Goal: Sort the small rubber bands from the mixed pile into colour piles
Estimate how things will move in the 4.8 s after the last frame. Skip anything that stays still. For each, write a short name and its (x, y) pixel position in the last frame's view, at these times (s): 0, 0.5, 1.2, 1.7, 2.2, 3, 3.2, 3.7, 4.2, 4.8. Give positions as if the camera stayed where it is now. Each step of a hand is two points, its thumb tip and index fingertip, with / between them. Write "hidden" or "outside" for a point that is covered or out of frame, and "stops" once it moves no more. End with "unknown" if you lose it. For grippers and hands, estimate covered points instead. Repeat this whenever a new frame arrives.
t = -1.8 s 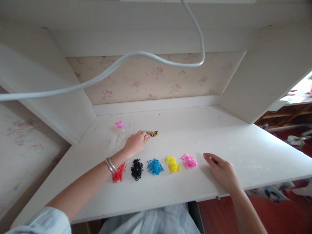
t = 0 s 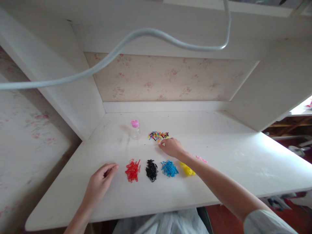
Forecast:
small pink rubber band: hidden (161, 138) (189, 146) hidden hidden hidden hidden hidden hidden hidden
small black rubber band: hidden hidden hidden hidden hidden (156, 136) (155, 153) (154, 161) hidden hidden
left hand: (116, 168)/(117, 167) (114, 166)/(115, 165) (117, 167)/(115, 167) (139, 154)/(139, 154) (156, 143)/(157, 143) (156, 141)/(157, 142) (154, 154)/(156, 155) (151, 164)/(154, 166) (117, 169)/(118, 168) (114, 171)/(115, 169)
right hand: (161, 144)/(161, 145) (161, 139)/(162, 141) (192, 146)/(190, 149) (209, 160)/(207, 162) (219, 156)/(216, 156) (220, 156)/(217, 155) (219, 156)/(216, 156) (218, 157)/(216, 156) (195, 150)/(192, 151) (160, 141)/(160, 144)

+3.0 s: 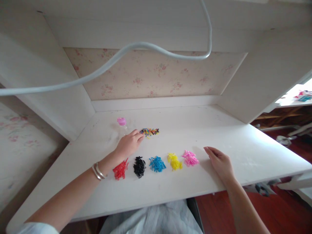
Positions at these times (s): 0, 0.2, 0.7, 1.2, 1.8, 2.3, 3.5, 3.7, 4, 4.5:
small black rubber band: (143, 133) (141, 150) (139, 158) hidden hidden hidden hidden hidden hidden hidden
small yellow rubber band: hidden hidden hidden hidden (148, 137) (161, 145) hidden hidden hidden hidden
left hand: (143, 138)/(144, 139) (139, 151)/(142, 151) (136, 161)/(140, 162) (102, 168)/(103, 167) (99, 170)/(101, 168) (100, 170)/(102, 168) (124, 156)/(126, 158) (136, 149)/(138, 151) (147, 133)/(146, 134) (145, 132)/(145, 134)
right hand: (206, 150)/(204, 149) (205, 150)/(204, 149) (205, 150)/(203, 149) (181, 145)/(180, 146) (149, 138)/(150, 140) (163, 144)/(162, 146) (211, 153)/(210, 152) (213, 155)/(212, 152) (211, 155)/(210, 153) (210, 154)/(209, 153)

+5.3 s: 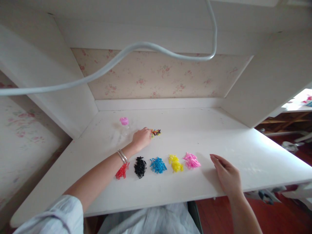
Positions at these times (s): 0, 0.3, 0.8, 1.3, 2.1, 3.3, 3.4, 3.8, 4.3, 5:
small yellow rubber band: hidden hidden hidden hidden hidden hidden hidden hidden (155, 136) (182, 159)
left hand: (151, 134)/(150, 135) (149, 135)/(149, 138) (151, 137)/(151, 139) (151, 136)/(150, 136) (152, 138)/(152, 139) (150, 146)/(151, 148) (137, 148)/(138, 149) (99, 170)/(99, 169) (101, 170)/(103, 168) (106, 171)/(106, 169)
right hand: (212, 157)/(211, 156) (212, 158)/(211, 156) (212, 158)/(211, 156) (212, 158)/(211, 155) (212, 158)/(211, 156) (211, 157)/(209, 155) (208, 155)/(206, 154) (164, 144)/(163, 144) (156, 138)/(156, 139) (186, 160)/(184, 163)

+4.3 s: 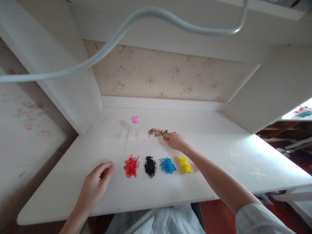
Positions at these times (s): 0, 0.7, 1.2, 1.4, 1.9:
small yellow rubber band: (164, 136) (192, 161) (193, 160) hidden hidden
left hand: (113, 168)/(113, 166) (117, 169)/(116, 167) (118, 167)/(117, 166) (132, 162)/(132, 161) (153, 140)/(153, 141)
right hand: (166, 138)/(164, 140) (197, 162)/(193, 164) (199, 162)/(196, 165) (206, 158)/(203, 158) (216, 161)/(214, 159)

